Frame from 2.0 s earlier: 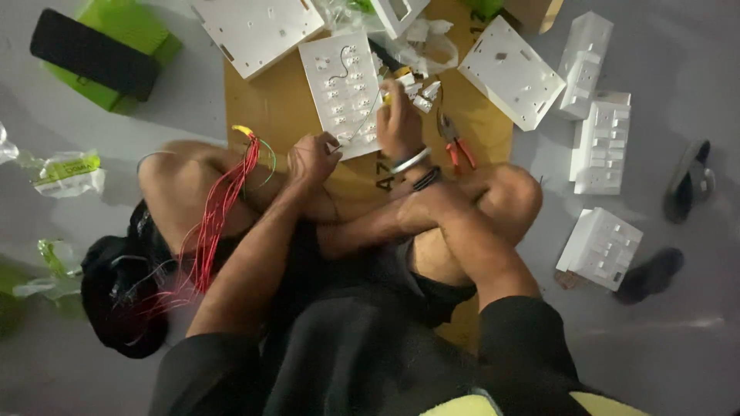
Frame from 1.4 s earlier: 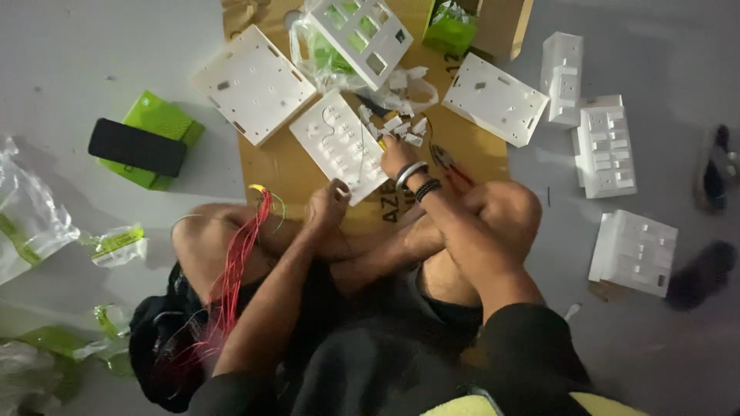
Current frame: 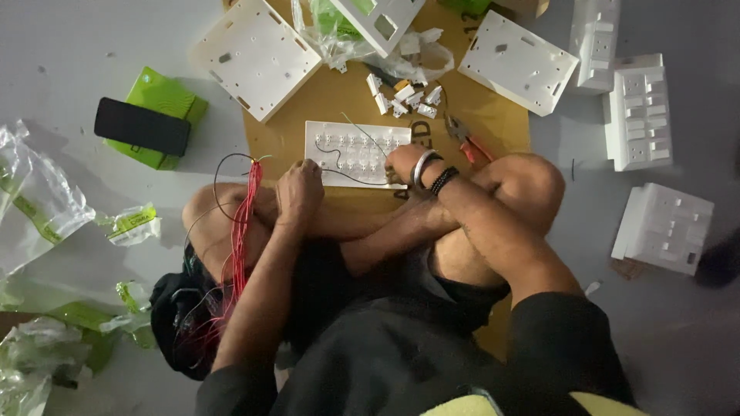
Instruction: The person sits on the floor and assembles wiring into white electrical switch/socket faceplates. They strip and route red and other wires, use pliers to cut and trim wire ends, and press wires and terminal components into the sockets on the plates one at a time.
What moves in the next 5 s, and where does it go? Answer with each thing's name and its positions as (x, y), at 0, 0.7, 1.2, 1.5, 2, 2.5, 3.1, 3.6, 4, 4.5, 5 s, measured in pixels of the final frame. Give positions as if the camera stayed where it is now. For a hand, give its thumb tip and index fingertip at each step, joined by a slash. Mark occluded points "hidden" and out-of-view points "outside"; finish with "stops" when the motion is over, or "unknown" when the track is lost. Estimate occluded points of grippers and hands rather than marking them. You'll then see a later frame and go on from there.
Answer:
red-handled pliers: (467, 141) (467, 141) (467, 141) (467, 141) (467, 141) (467, 141) (471, 117) (474, 95) (477, 77) (517, 72) (409, 135)
left hand: (319, 167)/(314, 173) (299, 177)/(299, 179) (311, 176)/(312, 175) (309, 173)/(320, 159) (317, 169)/(312, 174) (312, 181)/(313, 178) (306, 186)/(316, 171) (312, 187)/(319, 183) (309, 182)/(310, 175) (315, 176)/(314, 170) (317, 179)/(325, 173)
right hand: (403, 171)/(388, 166) (393, 161)/(395, 161) (390, 165)/(390, 166) (388, 163)/(387, 164) (386, 163)/(381, 158) (393, 169)/(386, 158) (416, 133)/(422, 127) (457, 118)/(467, 112) (471, 87)/(490, 69) (535, 68)/(513, 65) (390, 150)/(385, 146)

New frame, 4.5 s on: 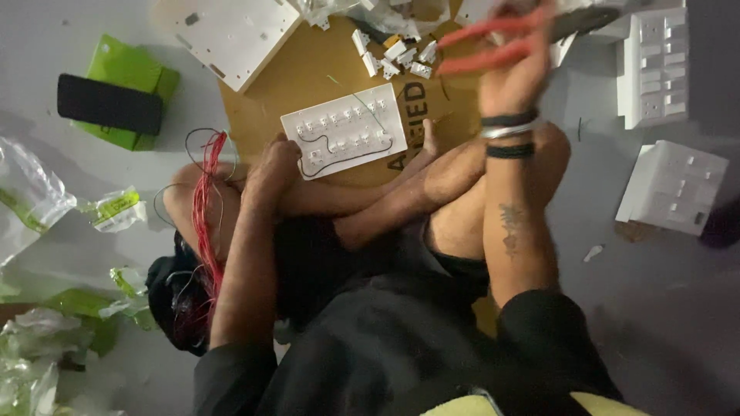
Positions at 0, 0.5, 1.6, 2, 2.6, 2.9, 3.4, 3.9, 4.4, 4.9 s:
red-handled pliers: (526, 35) (398, 110) (346, 192) (343, 189) (338, 181) (348, 175) (348, 169) (376, 129) (351, 146) (345, 146)
black wire: (341, 161) (334, 163) (361, 160) (360, 159) (357, 157) (364, 155) (367, 155) (347, 166) (332, 159) (331, 162)
left hand: (296, 153)/(295, 145) (298, 157)/(308, 149) (314, 157)/(313, 151) (322, 160)/(319, 159) (309, 158)/(308, 153) (287, 134)/(286, 124) (333, 155)/(333, 148) (330, 144)/(335, 150) (330, 138)/(335, 143) (329, 143)/(331, 148)
right hand: (549, 26)/(522, 22) (374, 129)/(369, 124) (349, 223)/(335, 218) (349, 223)/(337, 215) (339, 211)/(341, 204) (346, 205)/(334, 201) (351, 197)/(345, 202) (385, 169)/(386, 164) (369, 178)/(373, 161) (381, 177)/(370, 139)

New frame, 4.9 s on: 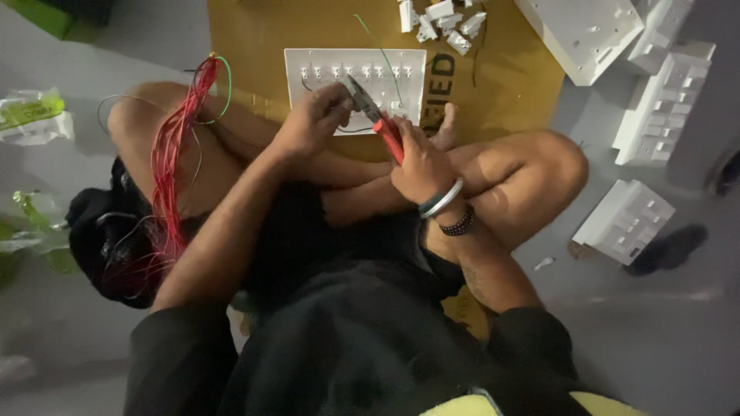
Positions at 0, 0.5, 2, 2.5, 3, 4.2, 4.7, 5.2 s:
red-handled pliers: (377, 119) (385, 124) (418, 127) (517, 87) (517, 98) (639, 157) stops
bundle of red wires: (169, 159) (169, 159) (169, 159) (169, 159) (169, 159) (169, 159) (169, 159) (183, 166)
black wire: (351, 131) (363, 121) (360, 121) (385, 156) (388, 160) (400, 146) (482, 201) (482, 201)
left hand: (351, 106)/(350, 111) (361, 96)/(348, 106) (342, 70)/(350, 90) (343, 110)/(331, 108) (329, 116)/(324, 98) (378, 121)/(387, 81) (30, 49)/outside (169, 195)/(153, 192)
right hand: (396, 159)/(397, 115) (388, 157)/(391, 130) (387, 105)/(393, 108) (506, 94)/(511, 75) (513, 106)/(522, 97) (392, 121)/(395, 113) (403, 118)/(401, 109) (397, 126)/(392, 116)

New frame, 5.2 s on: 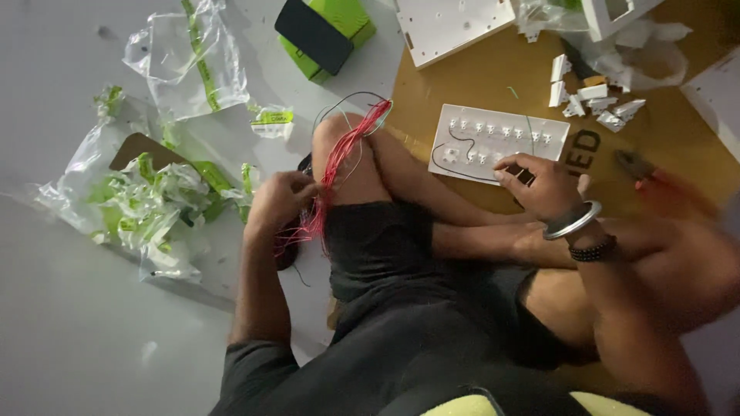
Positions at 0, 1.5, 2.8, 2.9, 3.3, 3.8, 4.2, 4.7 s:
bundle of red wires: (331, 171) (327, 160) (327, 154) (327, 155) (345, 159) (360, 156) stops
single red wire: hidden (367, 193) (370, 239) (370, 239) (367, 209) (402, 230) (383, 201) (413, 200)
left hand: (315, 183)/(308, 180) (372, 201)/(380, 207) (326, 203)/(317, 202) (325, 207)/(315, 206) (346, 211)/(342, 214) (353, 197)/(336, 177) (466, 207)/(475, 196) (523, 202)/(530, 185)
right hand: (497, 174)/(496, 167) (438, 231)/(416, 239) (436, 235)/(434, 230) (431, 231)/(429, 225) (388, 241)/(380, 230) (452, 247)/(446, 244) (545, 193)/(545, 189) (681, 153)/(689, 150)

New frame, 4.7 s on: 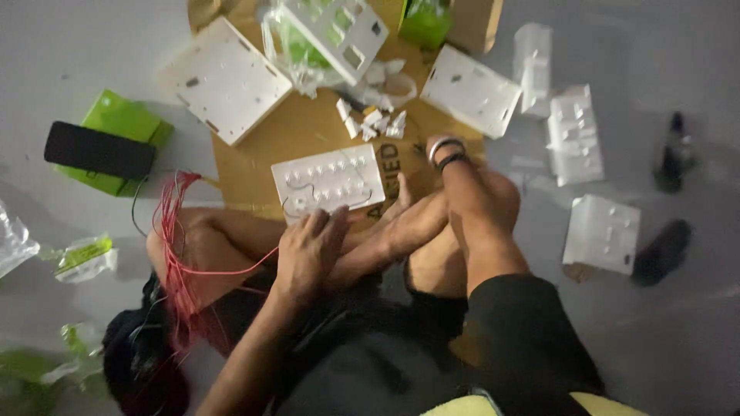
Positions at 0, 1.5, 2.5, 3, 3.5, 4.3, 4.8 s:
red-handled pliers: hidden (329, 222) (325, 222) (338, 216) (330, 247) (390, 269) (358, 271)
single red wire: (249, 269) (251, 241) (250, 235) (237, 231) (241, 255) (244, 253) (248, 246)
left hand: (343, 228)/(342, 213) (334, 208)/(330, 202) (346, 196)/(323, 220) (283, 171)/(292, 198) (327, 236)/(330, 232) (336, 235)/(347, 218) (343, 233)/(351, 214)
right hand: (431, 149)/(433, 146) (358, 232)/(348, 217) (340, 224)/(338, 230) (355, 189)/(353, 196) (364, 225)/(362, 215) (366, 215)/(374, 216) (370, 204)/(383, 216)

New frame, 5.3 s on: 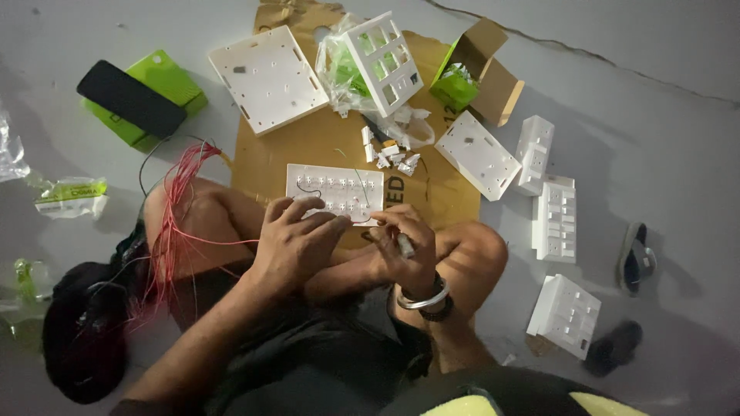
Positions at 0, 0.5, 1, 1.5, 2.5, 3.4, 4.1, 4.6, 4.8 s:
red-handled pliers: (402, 243) (394, 239) (391, 235) (377, 239) (318, 290) (318, 242) (317, 260) (354, 235) (359, 231)
single red wire: (237, 242) (234, 242) (239, 241) (237, 244) (305, 205) (320, 214) (334, 225) (325, 235) (327, 232)
left hand: (336, 235)/(347, 220) (330, 236)/(343, 221) (343, 245)/(348, 230) (339, 245)/(345, 235) (286, 214)/(289, 209) (304, 227)/(297, 193) (317, 244)/(320, 231) (311, 224)/(320, 226) (315, 231)/(328, 240)
right hand: (373, 228)/(373, 215) (365, 224)/(367, 219) (376, 224)/(376, 225) (362, 225)/(358, 230) (306, 311)/(294, 281) (309, 257)/(307, 242) (313, 260)/(314, 244) (334, 246)/(327, 237) (338, 244)/(338, 233)

